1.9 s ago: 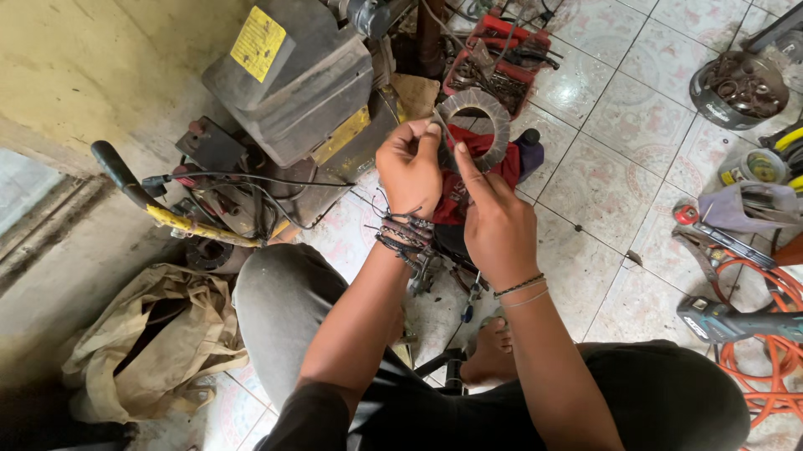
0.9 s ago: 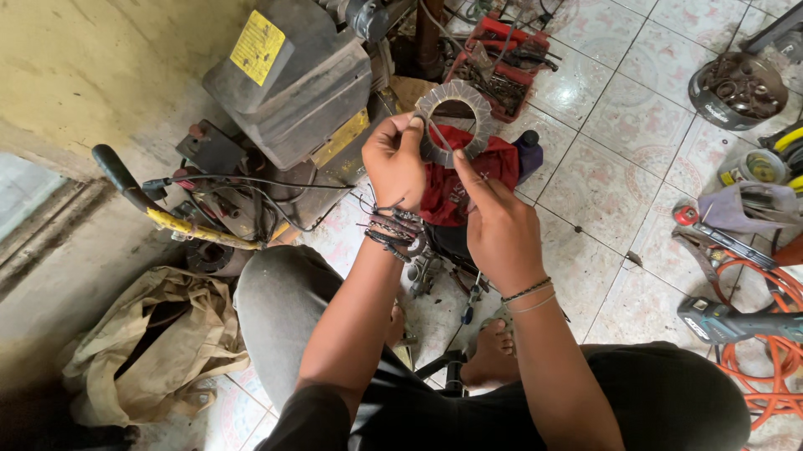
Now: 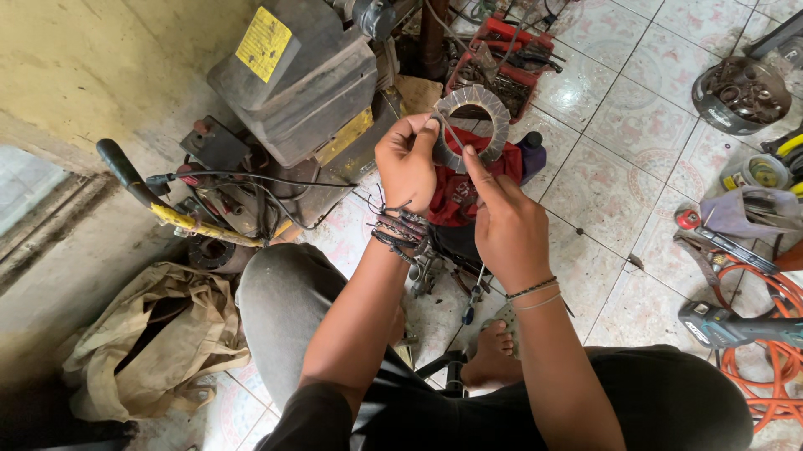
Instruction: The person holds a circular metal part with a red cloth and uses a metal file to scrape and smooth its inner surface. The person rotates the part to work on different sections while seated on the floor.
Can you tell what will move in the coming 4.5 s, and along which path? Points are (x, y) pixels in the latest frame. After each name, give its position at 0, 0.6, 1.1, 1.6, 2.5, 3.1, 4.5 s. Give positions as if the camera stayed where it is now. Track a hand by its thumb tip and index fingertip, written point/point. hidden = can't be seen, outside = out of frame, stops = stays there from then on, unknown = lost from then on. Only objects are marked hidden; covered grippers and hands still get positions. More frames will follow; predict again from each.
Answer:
thin flat metal file blade: (460, 144) (457, 144) (460, 144) (458, 144) (453, 147) (499, 129) (462, 145)
right hand: (494, 195)/(465, 149) (491, 195)/(463, 150) (492, 195)/(463, 148) (490, 197)/(462, 150) (487, 199)/(457, 152) (523, 189)/(506, 138) (496, 197)/(467, 148)

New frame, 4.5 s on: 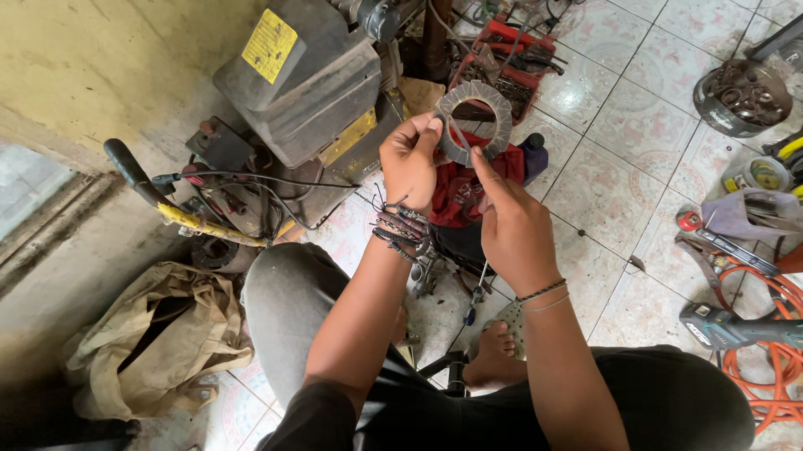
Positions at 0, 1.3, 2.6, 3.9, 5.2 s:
thin flat metal file blade: (467, 145) (463, 146) (513, 122) (465, 148) (465, 144)
left hand: (434, 121)/(440, 116) (436, 126)/(443, 125) (435, 118)/(441, 111) (431, 124)/(439, 122) (441, 131)/(449, 130)
right hand: (500, 197)/(472, 148) (491, 196)/(465, 149) (530, 183)/(520, 131) (498, 197)/(469, 146) (495, 197)/(467, 148)

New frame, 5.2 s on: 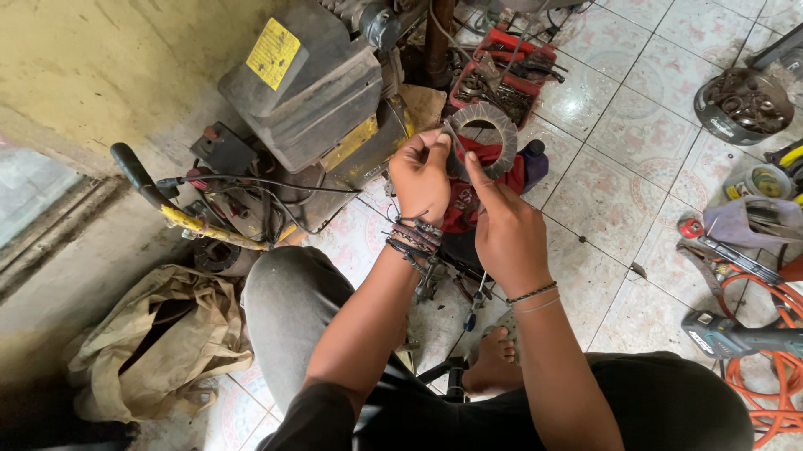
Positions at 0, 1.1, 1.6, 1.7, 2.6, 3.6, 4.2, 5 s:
grooved metal ring (clutch plate): (479, 140) (486, 137) (492, 141) (485, 141) (473, 137) (460, 130) (493, 141) (485, 140)
thin flat metal file blade: (463, 150) (507, 129) (494, 139) (480, 149) (463, 153) (460, 159) (514, 129) (478, 152)
left hand: (441, 137)/(448, 136) (472, 143)/(480, 134) (454, 134)/(461, 131) (446, 133)/(455, 132) (436, 132)/(444, 133) (423, 127)/(430, 126) (468, 137)/(479, 127) (445, 132)/(453, 130)
right hand: (493, 202)/(465, 154) (521, 188)/(516, 141) (518, 198)/(501, 148) (511, 204)/(488, 155) (492, 203)/(466, 154) (497, 212)/(463, 164) (526, 188)/(522, 137) (505, 202)/(483, 154)

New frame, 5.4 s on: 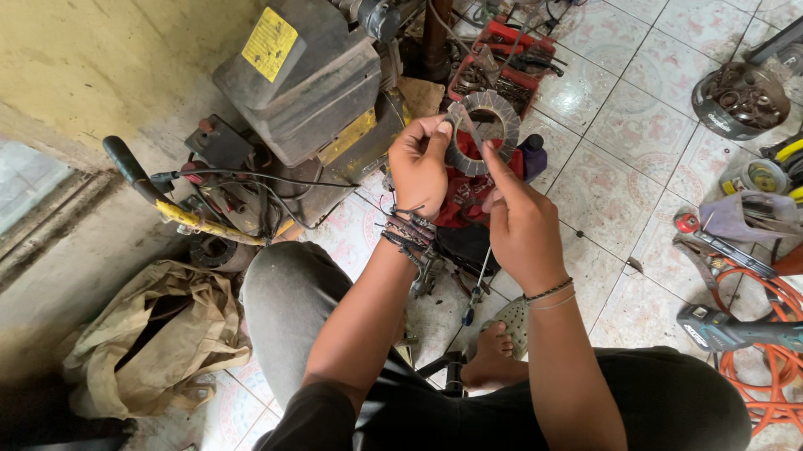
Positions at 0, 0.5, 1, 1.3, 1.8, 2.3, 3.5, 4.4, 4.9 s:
grooved metal ring (clutch plate): (482, 132) (478, 128) (467, 124) (469, 127) (476, 131) (478, 133) (475, 124) (469, 125) (486, 124)
thin flat metal file blade: (479, 143) (470, 148) (461, 148) (461, 147) (464, 146) (464, 146) (469, 149) (464, 151) (500, 134)
left hand: (444, 123)/(451, 123) (439, 122)/(447, 124) (427, 120)/(434, 120) (429, 122)/(436, 121) (437, 125)/(444, 126) (437, 129)/(444, 128) (433, 120)/(440, 118) (427, 125)/(436, 122) (445, 120)/(451, 112)
right hand: (508, 196)/(485, 148) (503, 198)/(475, 149) (493, 196)/(466, 150) (493, 196)/(465, 148) (493, 194)/(467, 145) (493, 196)/(468, 147) (505, 197)/(476, 151) (500, 205)/(468, 157) (525, 190)/(506, 142)

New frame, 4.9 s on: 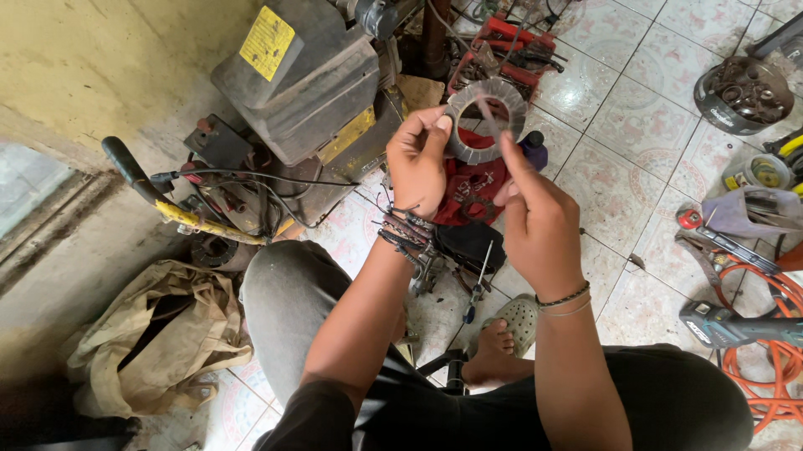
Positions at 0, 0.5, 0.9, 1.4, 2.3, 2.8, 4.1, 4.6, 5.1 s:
grooved metal ring (clutch plate): (484, 121) (496, 131) (490, 109) (577, 140) (521, 121) (491, 115) (507, 121) (501, 118) (498, 119)
thin flat metal file blade: (497, 132) (549, 138) (588, 156) (614, 156) (606, 145) (511, 190) (512, 179) stops
left hand: (442, 117)/(448, 109) (465, 125)/(475, 116) (447, 126)/(453, 119) (525, 175)/(524, 165) (489, 150)/(499, 164) (470, 144)/(480, 155) (483, 150)/(494, 164) (477, 145)/(488, 159) (475, 146)/(486, 160)
right hand: (523, 187)/(504, 139) (551, 173)/(561, 121) (571, 161)/(620, 114) (597, 157)/(665, 118) (591, 158)/(644, 97) (515, 210)/(522, 174) (522, 210)/(517, 176) stops

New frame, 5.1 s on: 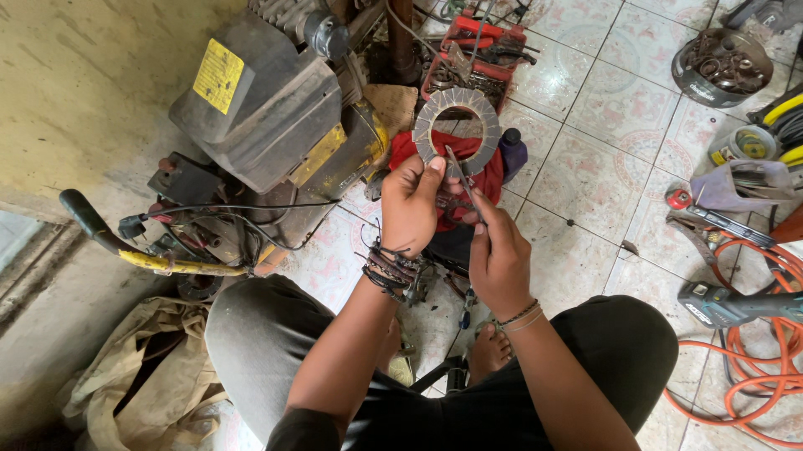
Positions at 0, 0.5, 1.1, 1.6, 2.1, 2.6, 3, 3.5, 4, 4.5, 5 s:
grooved metal ring (clutch plate): (457, 132) (455, 134) (445, 128) (442, 126) (442, 126) (452, 133) (465, 143) (443, 130) (440, 128) (448, 132) (452, 135)
left hand: (436, 162)/(450, 175) (440, 161)/(455, 180) (428, 160)/(444, 173) (426, 158)/(442, 171) (427, 158)/(444, 171) (438, 162)/(453, 179) (443, 173)/(449, 191) (431, 160)/(444, 176) (427, 158)/(442, 173) (434, 161)/(449, 177) (442, 163)/(451, 186)

